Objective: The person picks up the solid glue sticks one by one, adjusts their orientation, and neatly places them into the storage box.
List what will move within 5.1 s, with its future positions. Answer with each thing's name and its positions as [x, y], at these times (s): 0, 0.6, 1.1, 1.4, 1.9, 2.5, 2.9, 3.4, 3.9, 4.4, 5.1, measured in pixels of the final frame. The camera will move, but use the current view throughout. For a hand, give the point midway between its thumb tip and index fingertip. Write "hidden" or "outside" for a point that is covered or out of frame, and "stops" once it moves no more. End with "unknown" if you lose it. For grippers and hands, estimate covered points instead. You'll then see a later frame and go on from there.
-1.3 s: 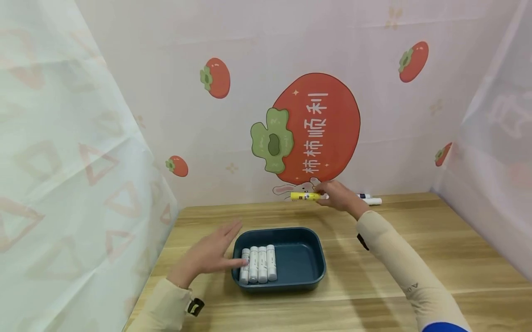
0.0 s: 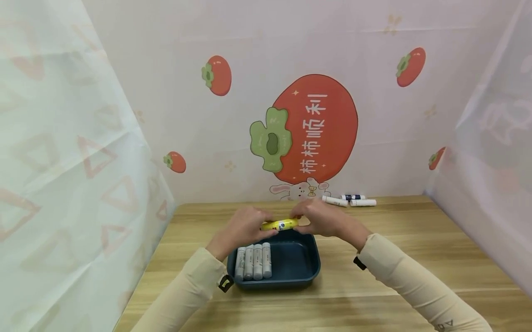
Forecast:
yellow glue stick: [280, 224] [267, 205] [263, 194] [261, 194] [273, 200] [274, 236] [272, 241] [265, 246] [265, 247] [277, 244] [277, 244]
left hand: [272, 232] [267, 215] [268, 201] [266, 200] [257, 224] [238, 256] unknown
right hand: [289, 227] [285, 211] [270, 213] [268, 212] [282, 217] [283, 256] [280, 264] [273, 268] [272, 269] [281, 257] [336, 204]

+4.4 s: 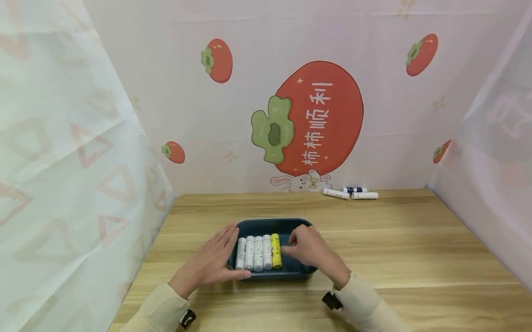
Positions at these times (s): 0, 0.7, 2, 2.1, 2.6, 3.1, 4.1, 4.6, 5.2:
white glue stick: [336, 194] [336, 194] [334, 195] [334, 195] [333, 198] [334, 197] [301, 230] [285, 242] [277, 249]
right hand: [282, 252] [339, 198] [341, 200] [341, 201] [339, 203] [340, 205] [308, 240] [287, 253] [275, 263]

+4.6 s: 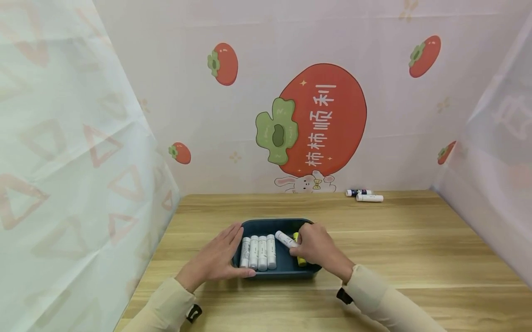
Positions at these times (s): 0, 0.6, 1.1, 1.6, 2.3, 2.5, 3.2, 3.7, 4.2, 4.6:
white glue stick: [288, 242] [281, 248] stops
right hand: [291, 252] [278, 262] [276, 264] [288, 249] [359, 210] [373, 204] [380, 199] [379, 205] stops

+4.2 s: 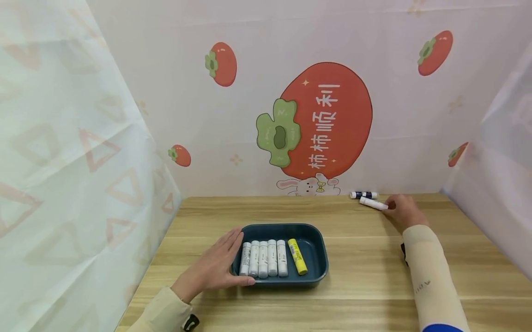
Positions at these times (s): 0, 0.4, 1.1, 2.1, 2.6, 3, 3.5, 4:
white glue stick: [374, 204] [374, 204] [378, 211] [314, 238] [307, 250] [301, 253] [299, 254] [300, 257]
right hand: [382, 210] [382, 211] [388, 221] [321, 247] [308, 256] [301, 262] [296, 267] [349, 225]

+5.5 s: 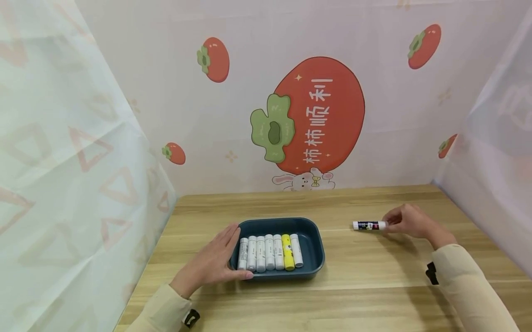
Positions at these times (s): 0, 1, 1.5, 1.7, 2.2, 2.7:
navy and white glue stick: [370, 225] [344, 222] [320, 235] [312, 243] [307, 251] [302, 252]
right hand: [380, 230] [353, 225] [329, 232] [319, 238] [306, 247] [299, 256]

